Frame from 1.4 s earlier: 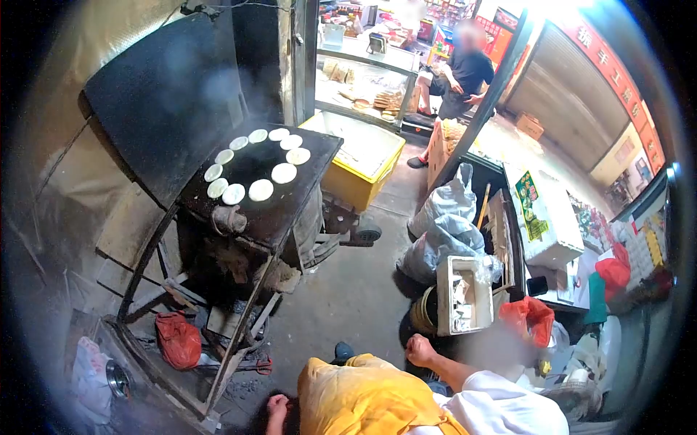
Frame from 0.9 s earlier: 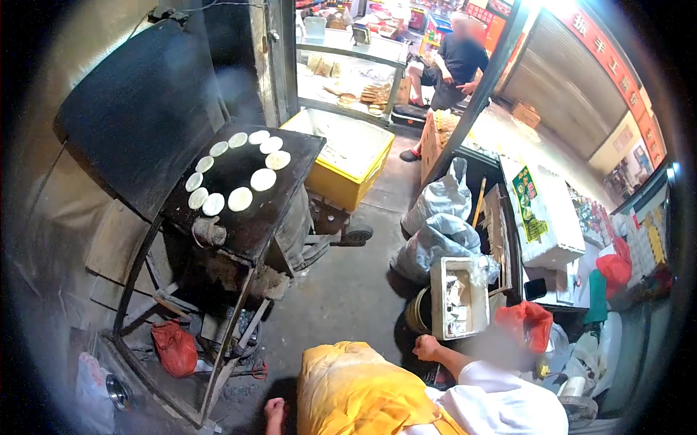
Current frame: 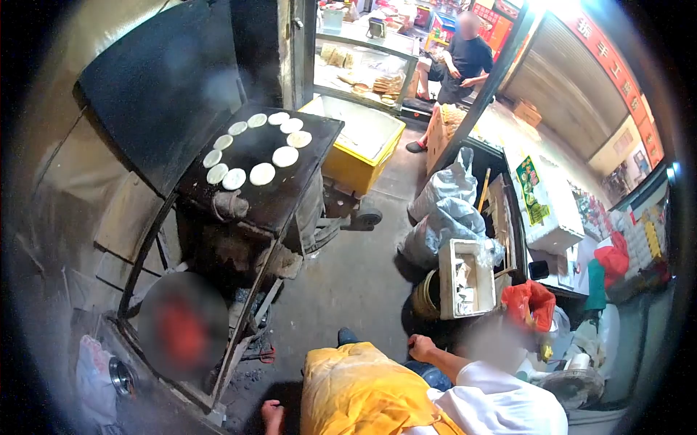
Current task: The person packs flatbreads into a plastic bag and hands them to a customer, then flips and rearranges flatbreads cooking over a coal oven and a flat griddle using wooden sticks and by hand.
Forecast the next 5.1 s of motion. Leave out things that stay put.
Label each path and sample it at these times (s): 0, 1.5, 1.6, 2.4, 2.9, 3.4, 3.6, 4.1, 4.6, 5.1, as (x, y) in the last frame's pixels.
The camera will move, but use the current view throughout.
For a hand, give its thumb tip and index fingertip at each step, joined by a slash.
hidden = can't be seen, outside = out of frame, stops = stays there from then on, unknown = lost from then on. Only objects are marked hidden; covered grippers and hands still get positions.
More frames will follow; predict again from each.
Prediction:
long metal tongs: hidden hidden hidden (248, 338) (305, 327) (348, 323) (393, 333) (393, 340) (388, 344) (389, 350)
left hand: (281, 406)/(277, 402) (178, 406)/(173, 403) (179, 406)/(174, 403) (280, 400)/(279, 396) (328, 394)/(321, 389) (274, 384)/(272, 385) (271, 407)/(269, 409) (267, 401)/(267, 402) (269, 412)/(269, 415) (265, 405)/(266, 408)
right hand: (412, 351)/(410, 344) (394, 366)/(395, 360) (395, 368)/(397, 363) (290, 371)/(288, 373) (317, 367)/(307, 362) (353, 343)/(353, 348) (393, 355)/(395, 359) (398, 362)/(398, 365) stops

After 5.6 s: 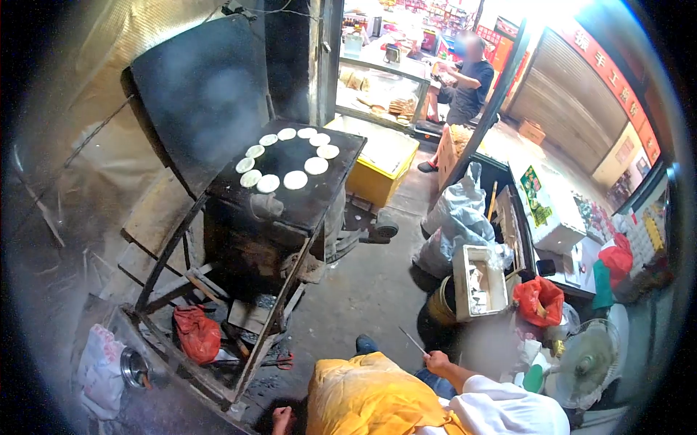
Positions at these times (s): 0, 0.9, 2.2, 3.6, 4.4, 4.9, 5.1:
long metal tongs: (416, 345) hidden (421, 265) (441, 254) (448, 259) (444, 261) (442, 258)
left hand: (289, 407)/(289, 410) (348, 338)/(346, 342) (338, 278)/(337, 280) (349, 296)/(349, 299) (356, 288)/(356, 290) stops
right hand: (424, 357)/(426, 360) (459, 301)/(458, 299) (431, 280)/(433, 285) (453, 266)/(451, 270) stops

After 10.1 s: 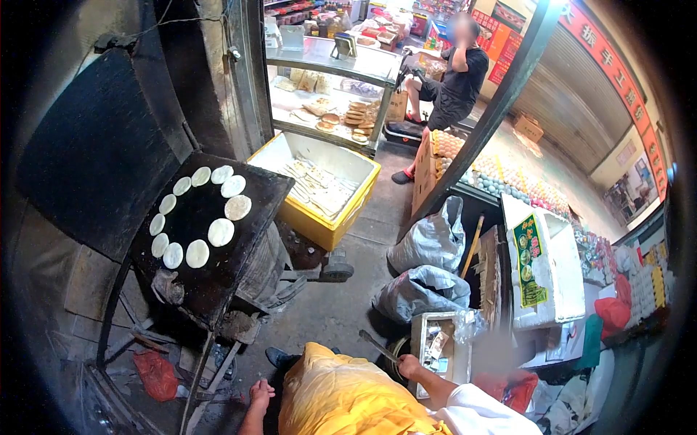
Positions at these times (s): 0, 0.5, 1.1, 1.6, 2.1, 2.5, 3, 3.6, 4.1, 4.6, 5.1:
long metal tongs: (382, 349) (383, 348) (381, 348) (382, 349) (371, 329) (314, 301) (264, 276) (258, 261) (266, 265) (268, 268) (274, 273)
left hand: (265, 383)/(266, 385) (269, 381)/(270, 387) (270, 382)/(271, 387) (270, 381)/(271, 385) (261, 375)/(263, 376) (203, 320)/(205, 320) (167, 260)/(165, 257) (157, 226)/(153, 220) (170, 196)/(167, 194) (193, 179)/(192, 175) (211, 181)/(208, 171)
right hand: (397, 363)/(397, 362) (398, 362)/(397, 361) (396, 362)/(396, 362) (397, 362)/(396, 361) (389, 347)/(388, 349) (338, 325)/(336, 326) (278, 301)/(278, 304) (263, 291)/(262, 294) (265, 295)/(265, 296) (264, 297)/(264, 299) (269, 305)/(270, 306)

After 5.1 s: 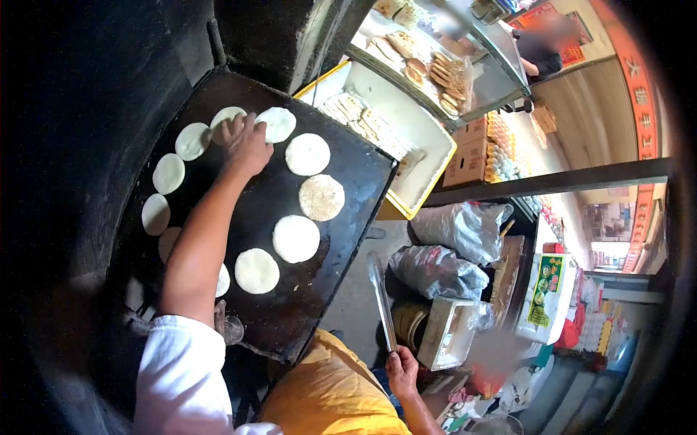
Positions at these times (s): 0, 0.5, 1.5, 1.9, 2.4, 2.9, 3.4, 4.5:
long metal tongs: (384, 307) (381, 313) outside outside outside hidden hidden hidden
left hand: (272, 145)/(265, 123) (329, 207)/(322, 184) outside outside outside outside outside (366, 408)/(360, 401)
right hand: (392, 352)/(389, 350) (394, 355)/(390, 354) (380, 409)/(378, 402) (353, 421)/(352, 418) (329, 434)/(325, 432) outside/(336, 431) outside (493, 388)/(496, 384)

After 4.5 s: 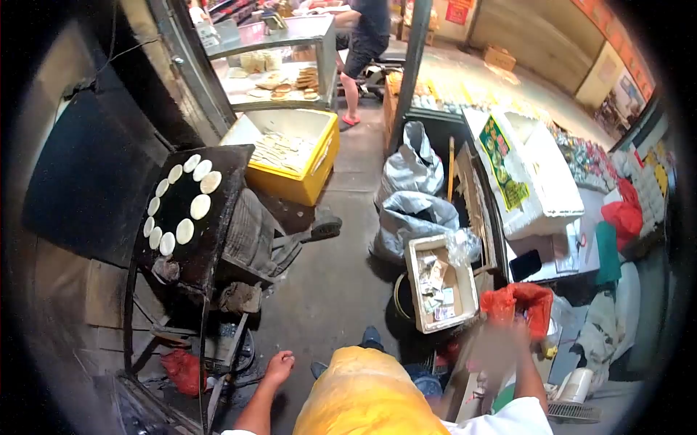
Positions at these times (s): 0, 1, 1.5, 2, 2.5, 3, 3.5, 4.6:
pair of flat wooden sticks: hidden (369, 316) (380, 287) (389, 262) (377, 173) (320, 132) (308, 92) (306, 84)
left hand: (293, 360)/(290, 354) (268, 401)/(273, 406) (280, 334)/(282, 335) (279, 338)/(281, 341) (293, 244)/(296, 248) (285, 160)/(288, 162) (275, 113)/(276, 115) (283, 88)/(277, 87)
right hand: (512, 325)/(518, 317) (374, 346)/(380, 340) (392, 280)/(402, 267) (391, 279)/(401, 274) (384, 187)/(388, 194) (328, 140)/(330, 146) (310, 94)/(312, 101) (309, 85)/(306, 93)

